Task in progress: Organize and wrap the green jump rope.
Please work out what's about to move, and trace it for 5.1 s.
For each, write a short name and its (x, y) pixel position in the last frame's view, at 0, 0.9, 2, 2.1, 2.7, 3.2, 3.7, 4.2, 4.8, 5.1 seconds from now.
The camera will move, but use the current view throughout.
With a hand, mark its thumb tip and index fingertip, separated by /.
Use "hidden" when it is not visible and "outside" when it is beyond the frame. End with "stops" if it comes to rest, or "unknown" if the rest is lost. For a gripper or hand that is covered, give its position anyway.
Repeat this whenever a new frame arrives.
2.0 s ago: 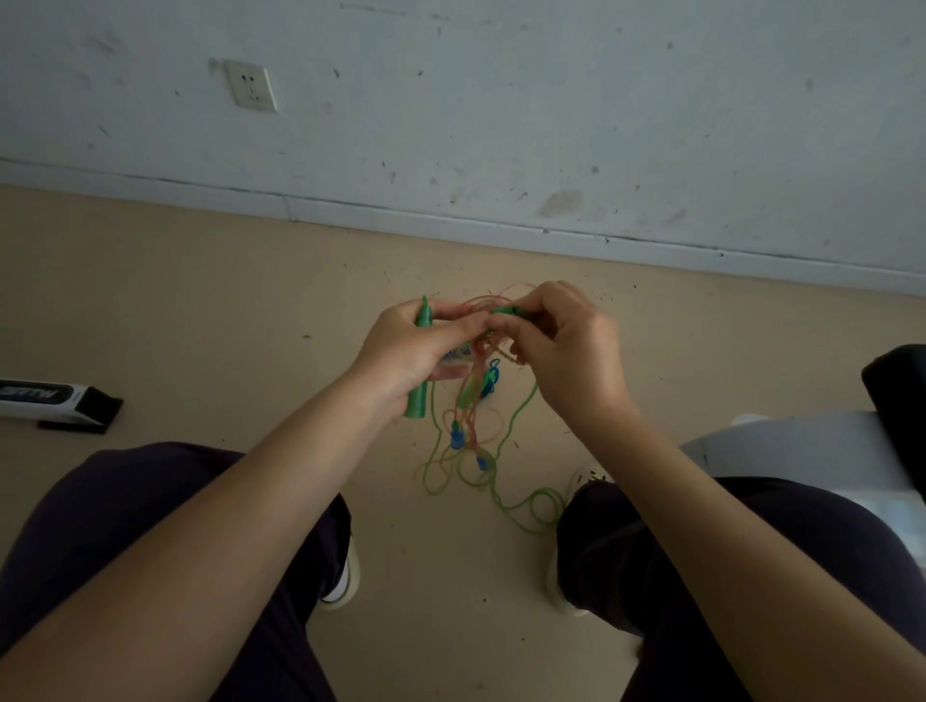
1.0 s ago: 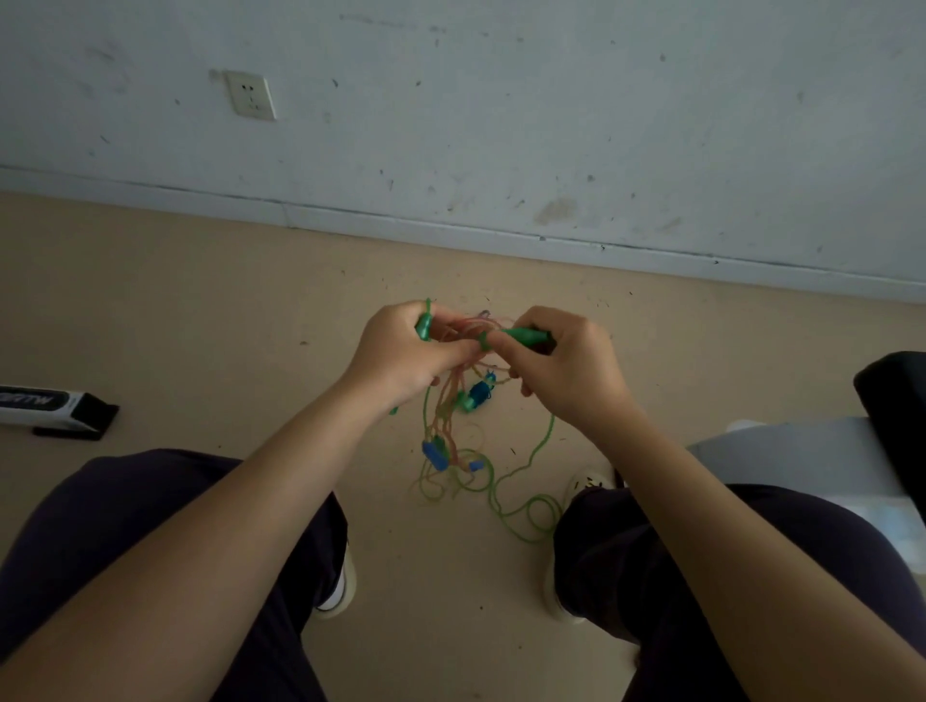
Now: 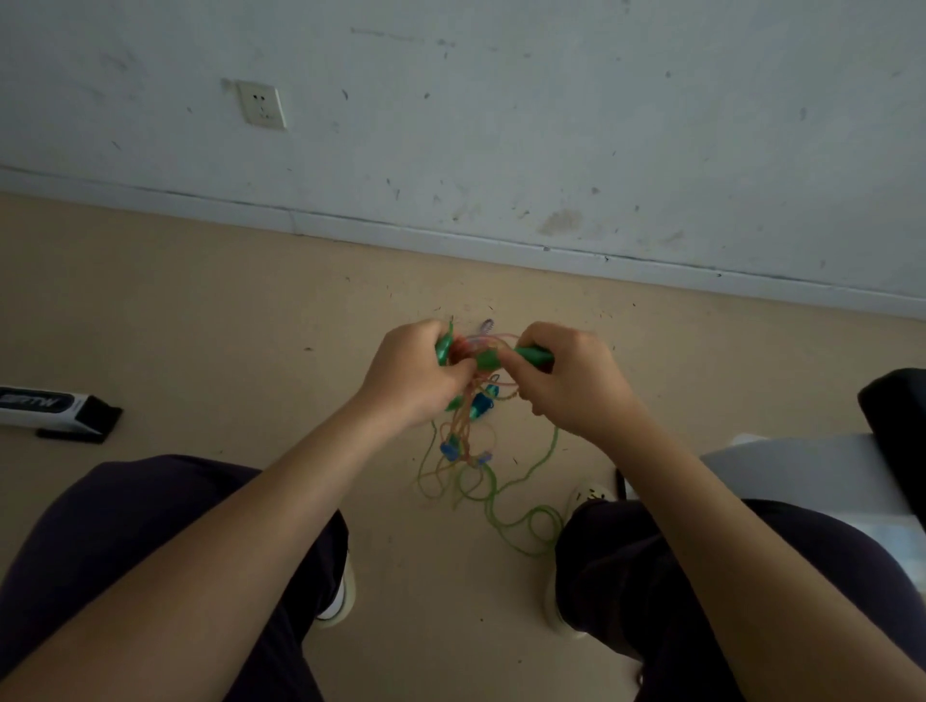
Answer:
green jump rope: (486, 365) (490, 366) (484, 381) (484, 385) (482, 384) (486, 366) (491, 380) (483, 377) stops
tangled orange jump ropes with blue and green handles: (463, 421) (460, 428) (472, 445) (471, 448) (480, 456) (466, 441) (457, 447) (473, 453) stops
left hand: (475, 359)/(465, 355) (500, 360)/(501, 337) (503, 404)/(506, 359) (504, 395)/(512, 353) (502, 382)/(513, 343) (493, 356)/(500, 338) (511, 373)/(498, 369) (514, 365)/(481, 376) (508, 390)/(513, 356) (493, 369)/(511, 350)
right hand: (504, 348)/(521, 365) (521, 351)/(520, 381) (515, 377)/(509, 380) (523, 376)/(520, 377) (505, 366)/(513, 372) (503, 360)/(507, 384) (503, 386)/(495, 400) (500, 383)/(497, 410) (486, 347)/(529, 407) (486, 380)/(497, 403)

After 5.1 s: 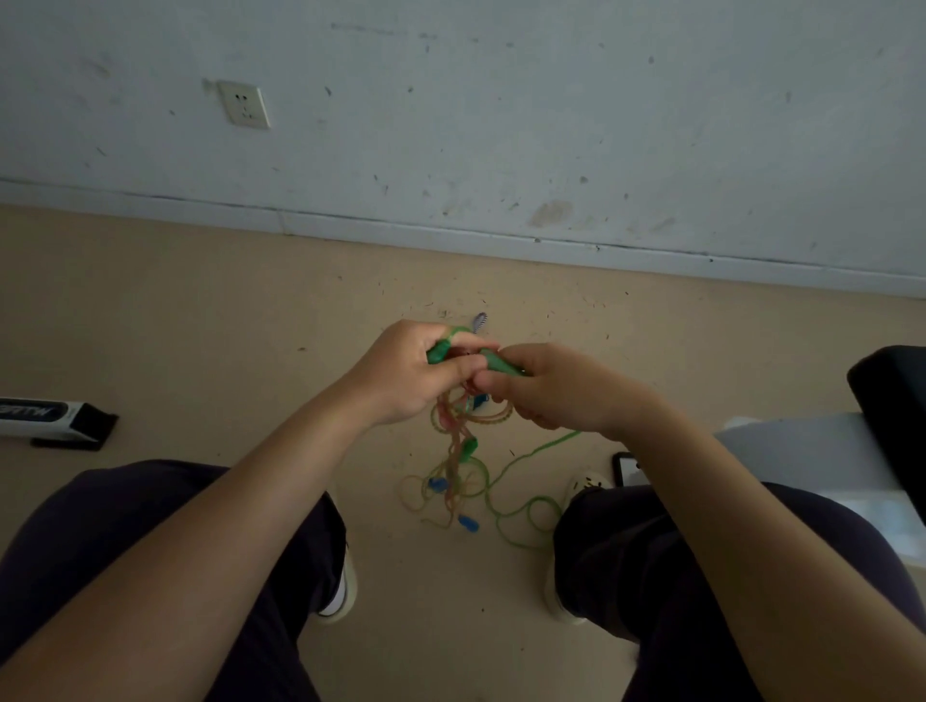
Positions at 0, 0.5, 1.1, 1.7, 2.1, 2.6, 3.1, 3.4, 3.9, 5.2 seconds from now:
green jump rope: (472, 365) (472, 365) (470, 361) (459, 380) (454, 392) (473, 372) (445, 305) (482, 349) (446, 305) (484, 347)
tangled orange jump ropes with blue and green handles: (457, 446) (460, 445) (480, 478) stops
left hand: (479, 360)/(496, 341) (473, 347)/(494, 343) (451, 331)/(458, 364) (491, 407)/(490, 388) (501, 416)/(492, 407) (490, 401)/(472, 401) (465, 320)/(450, 335) (502, 371)/(480, 382) (468, 338)/(458, 327) (483, 348)/(483, 342)
right hand: (471, 372)/(484, 395) (484, 376)/(494, 389) (516, 353)/(520, 358) (503, 359)/(500, 355) (491, 379)/(489, 344) (507, 325)/(510, 361) (552, 274)/(531, 316) (515, 307)/(512, 340) (504, 352)/(511, 352) (492, 353)/(481, 324)

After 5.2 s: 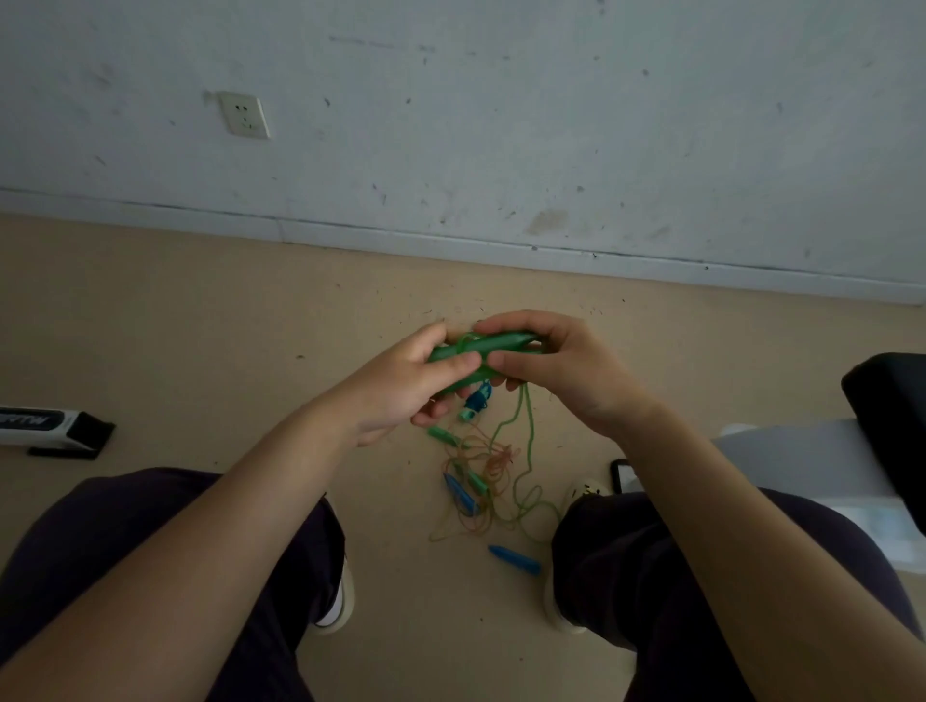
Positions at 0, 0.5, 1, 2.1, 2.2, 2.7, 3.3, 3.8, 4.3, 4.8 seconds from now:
green jump rope: (482, 356) (487, 359) (486, 328) (496, 377) (503, 387) (495, 385) (483, 353) (492, 336) (479, 316) (466, 343)
left hand: (480, 356)/(481, 351) (479, 359)/(488, 355) (465, 337)/(480, 328) (478, 374)/(489, 352) (487, 387)/(500, 366) (495, 393)/(505, 364) (480, 363)/(481, 341) (481, 355)/(482, 352) (468, 335)/(478, 317) (465, 354)/(462, 342)
right hand: (490, 362)/(478, 333) (491, 365)/(478, 332) (492, 319)/(474, 350) (497, 351)/(506, 344) (495, 358)/(505, 349) (477, 352)/(493, 357) (484, 342)/(484, 343) (496, 326)/(473, 334) (481, 342)/(464, 351) (485, 347)/(497, 366)

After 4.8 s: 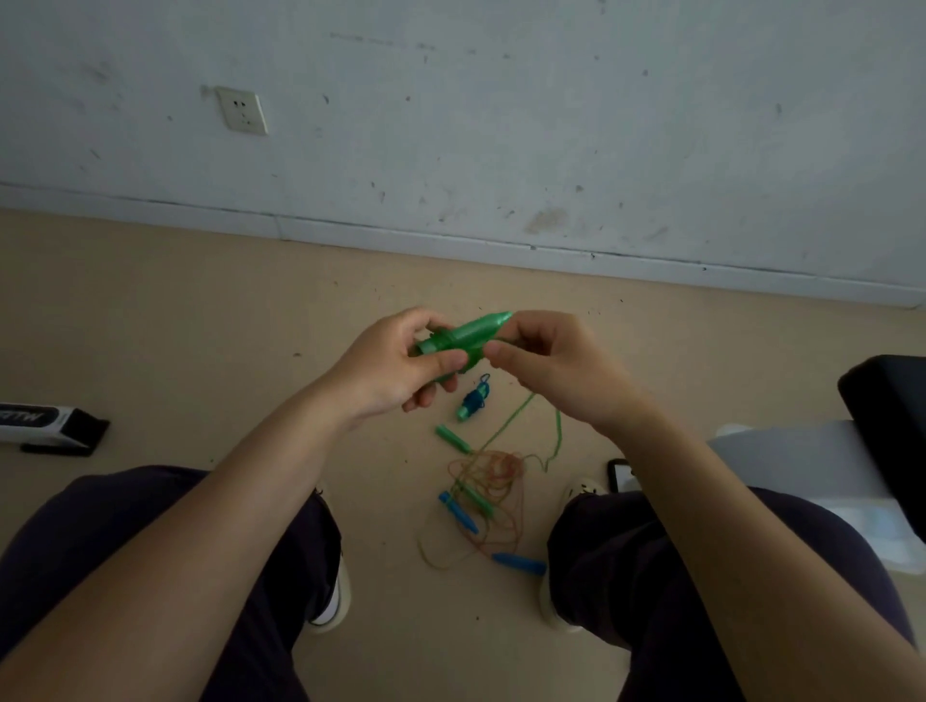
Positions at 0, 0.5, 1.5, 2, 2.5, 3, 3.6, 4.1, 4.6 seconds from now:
green jump rope: (464, 342) (494, 386) (443, 296) (493, 407) (470, 373) (478, 335) (456, 313) (493, 386) (496, 392)
left hand: (464, 353)/(461, 341) (492, 393)/(500, 371) (441, 304)/(433, 291) (486, 412)/(492, 394) (488, 384)/(490, 354) (478, 352)/(488, 305) (457, 313)/(447, 301) (485, 387)/(497, 361) (498, 382)/(501, 370)
right hand: (484, 346)/(496, 366) (473, 352)/(490, 344) (469, 343)/(482, 365) (472, 371)/(480, 371) (476, 342)/(487, 353) (487, 327)/(473, 331) (466, 361)/(480, 385) (483, 359)/(494, 352) (480, 358)/(501, 367)

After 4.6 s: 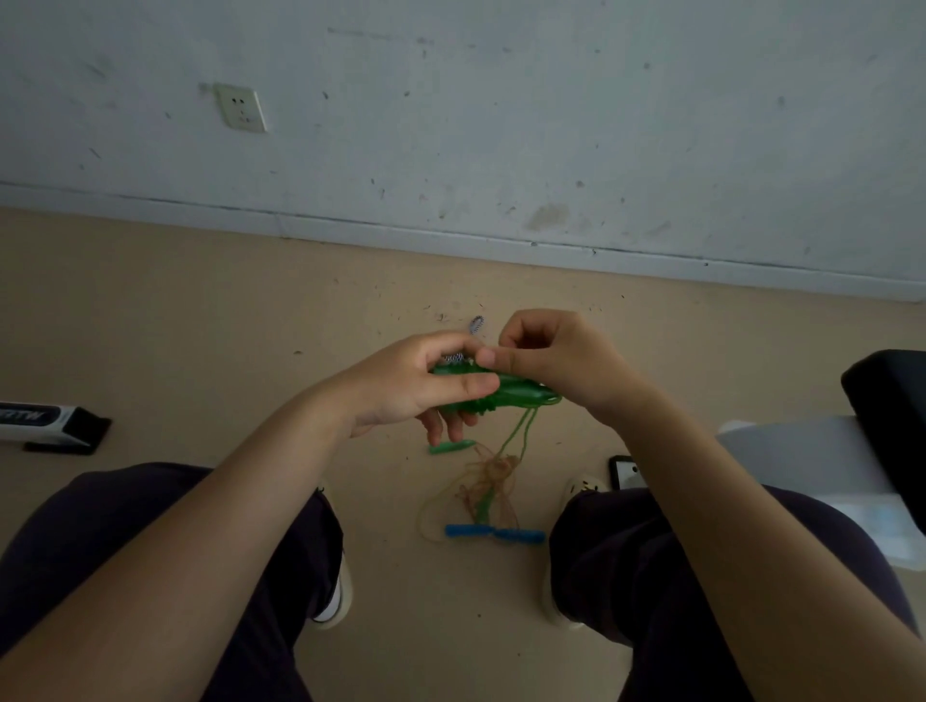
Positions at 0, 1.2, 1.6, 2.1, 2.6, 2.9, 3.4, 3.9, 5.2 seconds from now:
green jump rope: (495, 388) (475, 367) (482, 378) (476, 361) (430, 293) (451, 316) (476, 382) (477, 372) (438, 345)
tangled orange jump ropes with blue and green handles: (485, 492) (485, 498) (503, 451) (482, 491) (458, 480) (486, 471) (514, 449) (470, 463) (523, 459)
left hand: (497, 378)/(501, 366) (472, 381)/(477, 345) (490, 390)/(498, 355) (489, 372)/(490, 313) (446, 307)/(414, 290) (469, 337)/(440, 307) (493, 406)/(491, 365) (492, 377)/(493, 317) (474, 345)/(474, 336)
right hand: (479, 354)/(501, 363) (486, 338)/(489, 352) (478, 341)/(493, 351) (476, 330)/(488, 349) (464, 368)/(465, 376) (486, 363)/(479, 366) (477, 376)/(499, 346) (478, 349)/(486, 353) (487, 352)/(482, 367)

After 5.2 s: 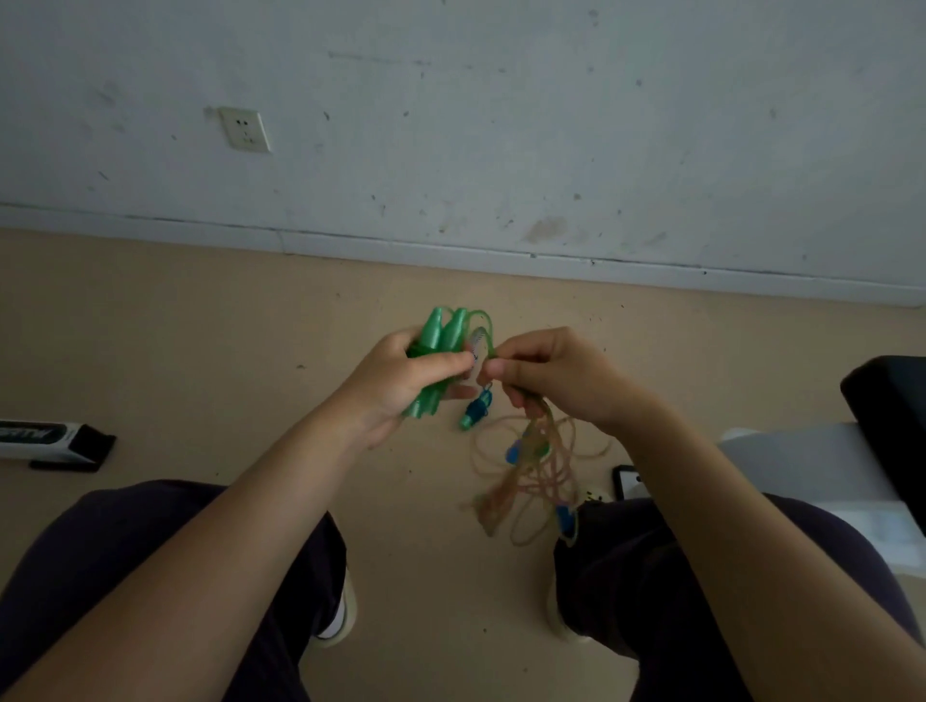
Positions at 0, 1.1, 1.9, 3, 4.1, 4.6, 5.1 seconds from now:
green jump rope: (438, 359) (426, 327) (456, 379) (445, 343) (493, 386) (474, 369) (454, 350)
tangled orange jump ropes with blue and green handles: (524, 470) (511, 484) (510, 451) (520, 469) (537, 427) (511, 469) (482, 442)
left hand: (474, 358)/(474, 349) (448, 325)/(439, 309) (499, 404)/(494, 368) (462, 343)/(457, 330) (517, 401)/(504, 393) (500, 366)/(498, 344) (470, 332)/(467, 339)
right hand: (487, 365)/(482, 380) (479, 358)/(485, 367) (486, 382)/(483, 374) (475, 407)/(487, 410) (489, 356)/(488, 357) (489, 323)/(476, 366) (474, 351)/(461, 392)

